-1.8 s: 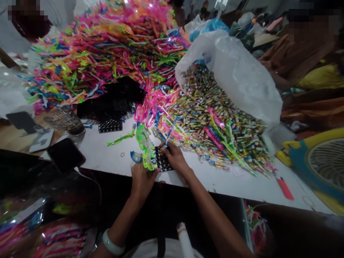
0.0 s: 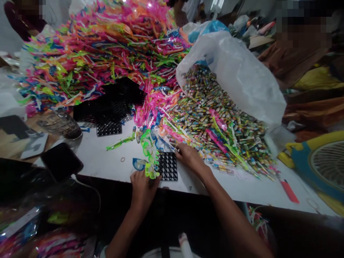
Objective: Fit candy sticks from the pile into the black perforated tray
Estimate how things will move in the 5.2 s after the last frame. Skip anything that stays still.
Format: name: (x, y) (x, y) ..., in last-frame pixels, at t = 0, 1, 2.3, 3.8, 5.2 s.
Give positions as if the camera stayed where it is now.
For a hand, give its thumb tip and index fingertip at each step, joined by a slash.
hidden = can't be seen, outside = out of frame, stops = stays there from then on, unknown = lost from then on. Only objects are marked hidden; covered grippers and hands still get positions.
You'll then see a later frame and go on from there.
black perforated tray: (166, 166) (161, 164) (165, 159) (164, 164) hidden
pale candy stick: (166, 140) (159, 140) hidden hidden hidden
right hand: (178, 152)/(175, 150) (162, 158)/(158, 154) (162, 163)/(157, 160) (172, 162)/(170, 150) unknown

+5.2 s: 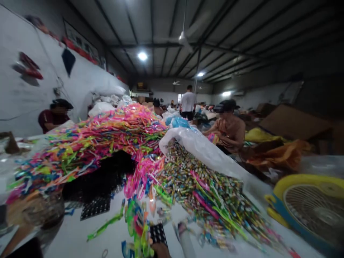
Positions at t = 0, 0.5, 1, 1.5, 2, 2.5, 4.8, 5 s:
yellow-green candy stick: (230, 224) (230, 224) (230, 224) (233, 221) (172, 195) (168, 218) hidden hidden

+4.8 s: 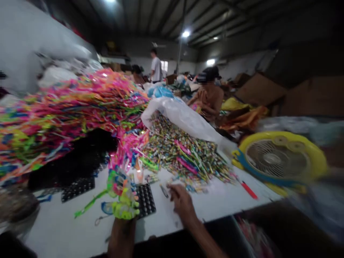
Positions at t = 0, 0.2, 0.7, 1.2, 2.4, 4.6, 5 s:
pink candy stick: (187, 166) (187, 166) (186, 167) (163, 164) hidden hidden hidden
yellow candy stick: hidden hidden (197, 160) (197, 160) (197, 160) hidden (148, 173)
right hand: (173, 191)/(168, 188) (201, 173)/(199, 174) (200, 176)/(200, 176) (156, 181)/(157, 181) (181, 165)/(179, 161) unknown

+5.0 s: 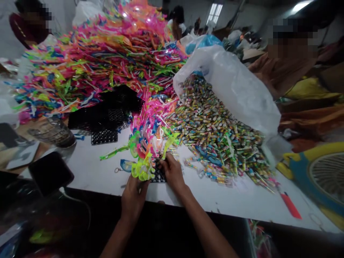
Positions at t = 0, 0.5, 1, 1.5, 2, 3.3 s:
black perforated tray: (157, 171) (153, 167) (158, 168) (156, 168) (155, 161) (155, 167)
yellow candy stick: (168, 144) (147, 152) hidden hidden hidden hidden
green candy stick: (230, 146) (230, 146) (238, 144) (168, 144) (148, 149) hidden
blue candy stick: (209, 158) (209, 158) (209, 158) (209, 158) (209, 158) (159, 155)
right hand: (161, 160)/(159, 161) (159, 163)/(155, 158) (235, 161)/(240, 165) (161, 165)/(158, 164) (158, 166)/(154, 167) (157, 171)/(154, 172)

